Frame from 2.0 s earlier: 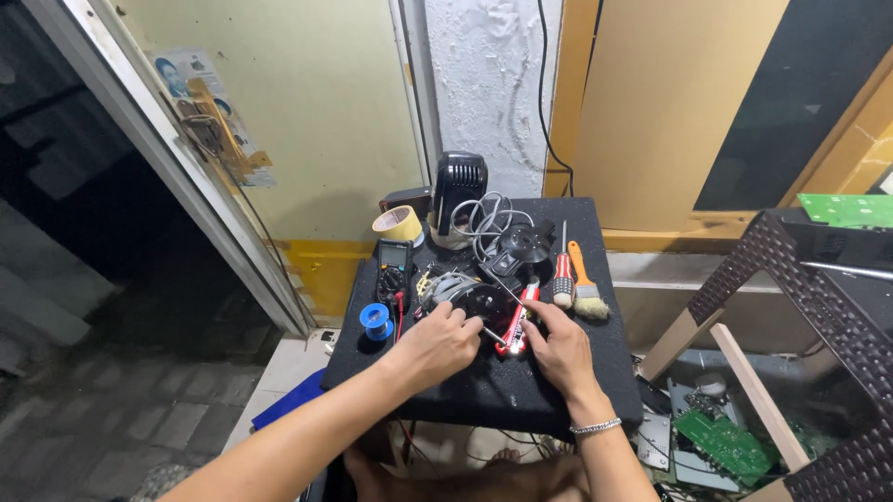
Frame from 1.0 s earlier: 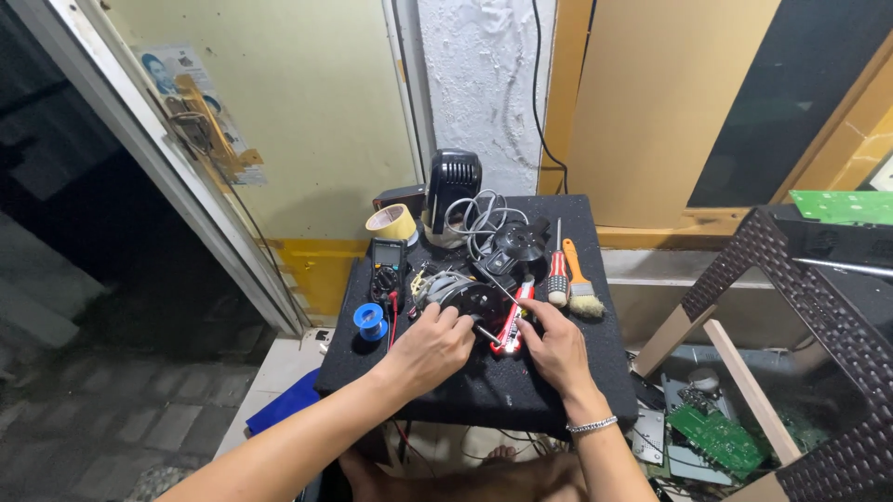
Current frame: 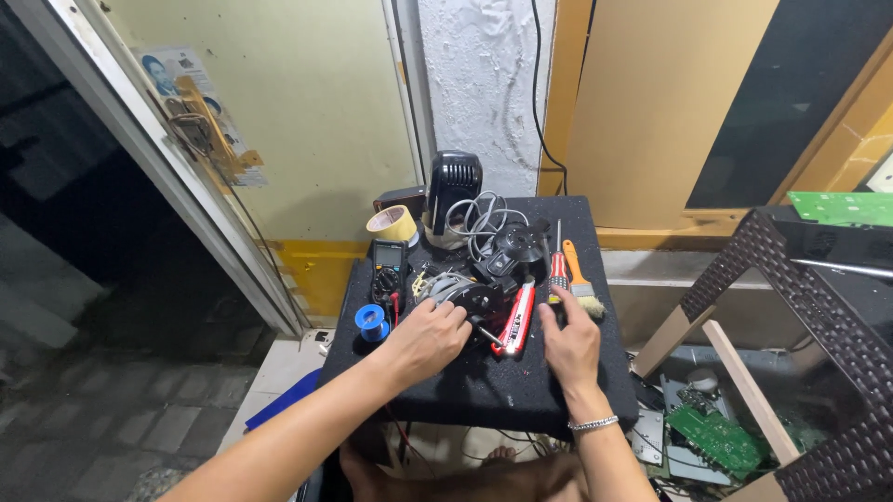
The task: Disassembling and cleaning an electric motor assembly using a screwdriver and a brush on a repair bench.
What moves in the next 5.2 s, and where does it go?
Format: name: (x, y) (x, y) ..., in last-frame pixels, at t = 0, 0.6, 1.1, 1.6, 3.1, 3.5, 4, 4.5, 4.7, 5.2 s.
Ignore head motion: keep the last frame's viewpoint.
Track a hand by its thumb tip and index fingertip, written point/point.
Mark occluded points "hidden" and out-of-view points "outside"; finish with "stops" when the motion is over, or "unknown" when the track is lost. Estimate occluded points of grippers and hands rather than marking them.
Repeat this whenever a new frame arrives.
yellow and black screwdriver: (551, 300) (537, 320) (537, 320) (537, 320) (537, 320) (537, 320) (553, 315) (575, 354) (559, 399) (538, 394)
round black plastic motor cover: (481, 303) (471, 312) (467, 316) (462, 315) (468, 314) (476, 317) stops
left hand: (460, 334)/(456, 333) (448, 338)/(454, 335) (440, 345)/(453, 335) (435, 351)/(431, 318) (439, 346)/(429, 308) (454, 356)/(444, 318) (451, 359)/(448, 323) (479, 322)/(466, 289) (468, 317)/(466, 293) (465, 319)/(464, 293)
right hand: (545, 307)/(552, 284) (471, 361)/(468, 351) (462, 345)/(455, 350) (456, 342)/(458, 340) (488, 299)/(455, 283) (508, 365)/(492, 357) (535, 331)/(534, 321) (598, 373)/(588, 350) (567, 417)/(565, 399) (550, 412)/(546, 395)

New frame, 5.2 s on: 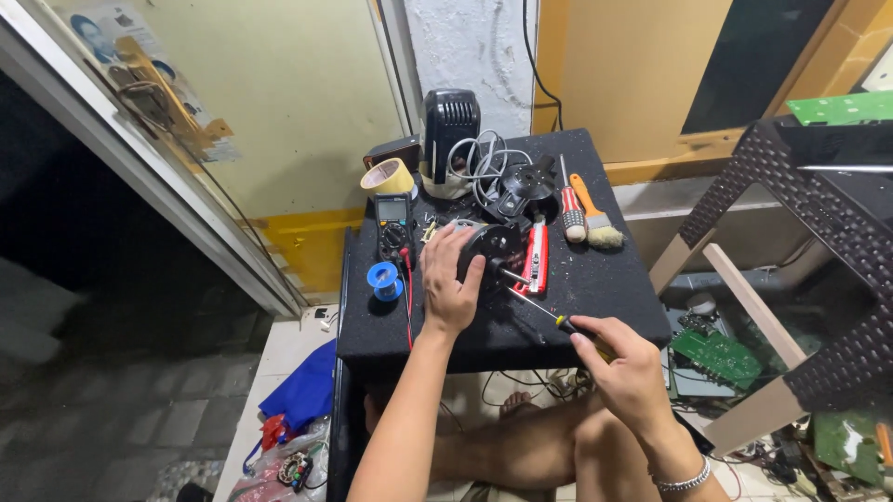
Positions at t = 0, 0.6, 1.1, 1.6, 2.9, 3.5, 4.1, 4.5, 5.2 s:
yellow and black screwdriver: (564, 322) (562, 323) (562, 317) (557, 309) (575, 306) (574, 312) (582, 268) hidden hidden
left hand: (480, 258)/(474, 232) (477, 258)/(474, 233) (480, 253)/(477, 236) (479, 261)/(478, 236) (468, 262)/(478, 238) (474, 258)/(478, 244) (463, 253)/(474, 243) (447, 249)/(460, 240) (412, 252)/(458, 235)
right hand: (577, 338)/(571, 323) (574, 338)/(570, 324) (573, 327)/(569, 310) (574, 324)/(570, 318) (547, 303)/(549, 303) (543, 308)/(544, 307) (576, 276)/(581, 272) (523, 261)/(523, 247) (520, 267)/(517, 252)

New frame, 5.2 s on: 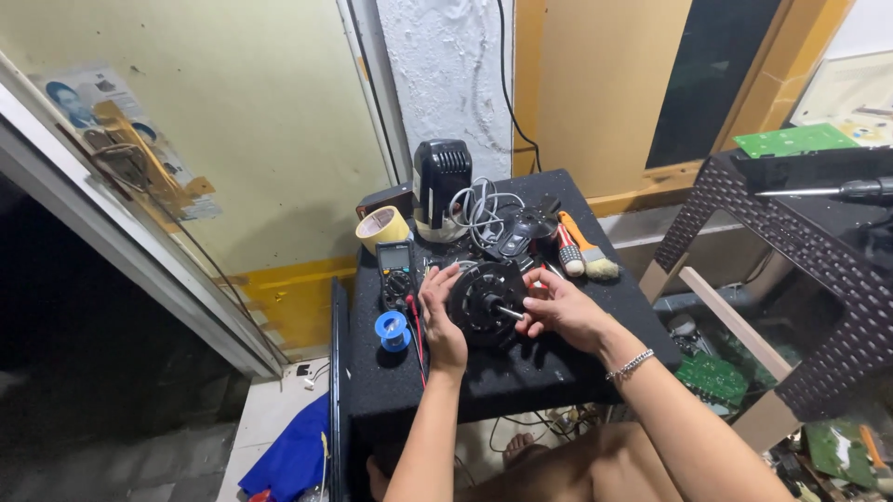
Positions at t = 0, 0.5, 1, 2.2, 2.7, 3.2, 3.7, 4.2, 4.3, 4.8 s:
round black plastic motor cover: (490, 303) (508, 319) (569, 266) (529, 209) (463, 168) (450, 172) (452, 175) (455, 177) (458, 179) (495, 204)
silver electric motor: (463, 278) (470, 288) (487, 296) stops
orange-handled paintbrush: (586, 247) (586, 247) (586, 247) hidden hidden (558, 193) (560, 189) (571, 191) (573, 173) (531, 140)
left hand: (422, 294)/(465, 274) (431, 291)/(468, 275) (464, 291)/(480, 277) (543, 233)/(538, 200) (421, 163)/(447, 149) (399, 170)/(434, 157) (402, 174)/(432, 160) (406, 176)/(439, 162) (413, 173)/(447, 161) (478, 180)/(490, 189)
right hand: (524, 301)/(519, 286) (542, 310)/(534, 296) (620, 260)/(613, 252) (552, 186)/(546, 182) (551, 189)/(546, 191) (564, 214)/(571, 210) (571, 218)/(570, 224) (573, 216)/(581, 225) (580, 187)/(589, 196) (530, 201)/(526, 185)

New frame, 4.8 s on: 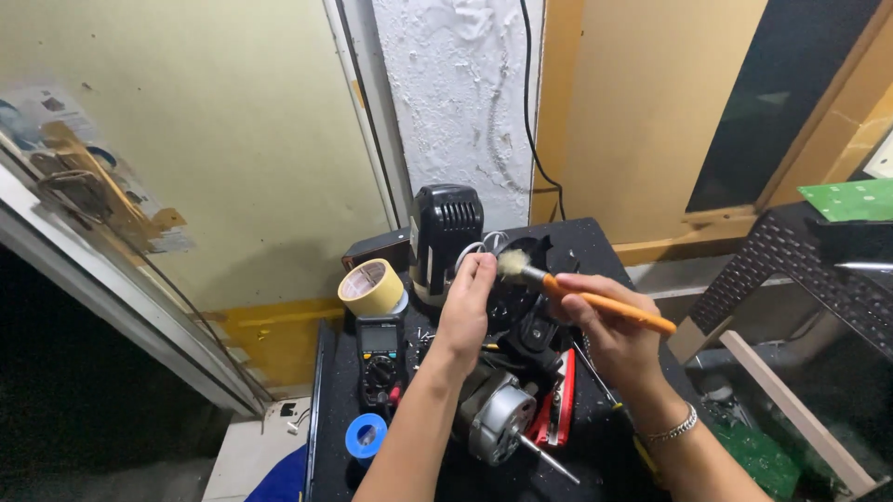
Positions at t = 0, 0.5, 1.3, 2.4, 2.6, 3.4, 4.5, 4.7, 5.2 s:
round black plastic motor cover: (509, 290) (507, 283) (462, 250) (433, 246) (434, 243) (445, 253) (442, 253) (440, 255) (436, 263)
orange-handled paintbrush: (579, 293) (621, 279) (614, 262) (583, 293) (572, 305) stops
red utility knife: (557, 402) (557, 402) (557, 402) (557, 402) (557, 402) (574, 417) (538, 282) (518, 300) (521, 289)
left hand: (488, 260)/(504, 269) (474, 255)/(500, 261) (415, 249)/(438, 225) (373, 251)/(411, 228) (365, 246)/(404, 222) (387, 257)/(428, 231) (380, 259)/(410, 232) (372, 265)/(388, 244) (371, 267)/(393, 254)
right hand: (556, 298)/(552, 277) (582, 277)/(578, 263) (615, 263)/(621, 257) (596, 293)/(601, 285) (579, 300)/(579, 300) (542, 459)/(582, 432) (539, 301)/(536, 256) (527, 320)/(513, 275) (531, 313)/(519, 268)

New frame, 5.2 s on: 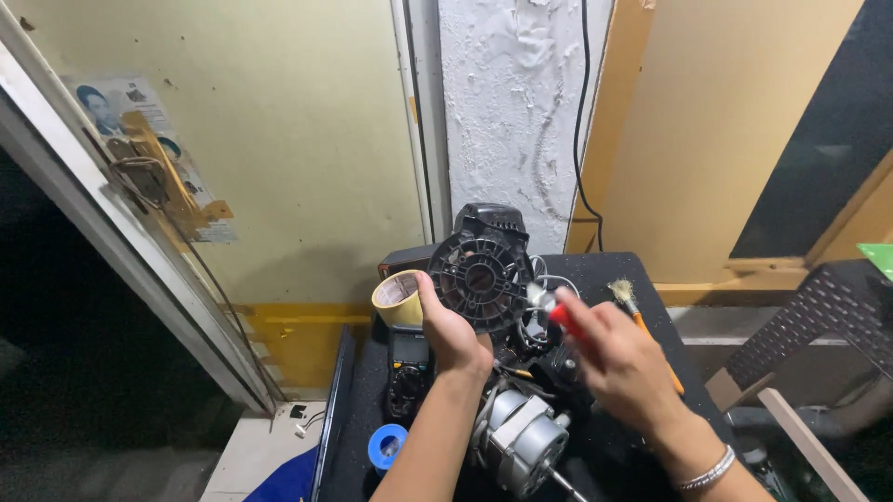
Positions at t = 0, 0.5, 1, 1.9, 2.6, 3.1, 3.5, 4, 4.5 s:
red utility knife: (562, 315) (556, 340) (591, 335) (566, 333) (565, 333) (561, 332) (551, 338) (590, 325) (572, 336)
right hand: (570, 341)/(563, 293) (556, 355)/(548, 314) (593, 324)/(574, 321) (564, 339)/(551, 337) (561, 338)/(549, 334) (558, 341)/(548, 340) (551, 347)/(546, 344) (576, 335)/(577, 310) (569, 336)/(563, 320)

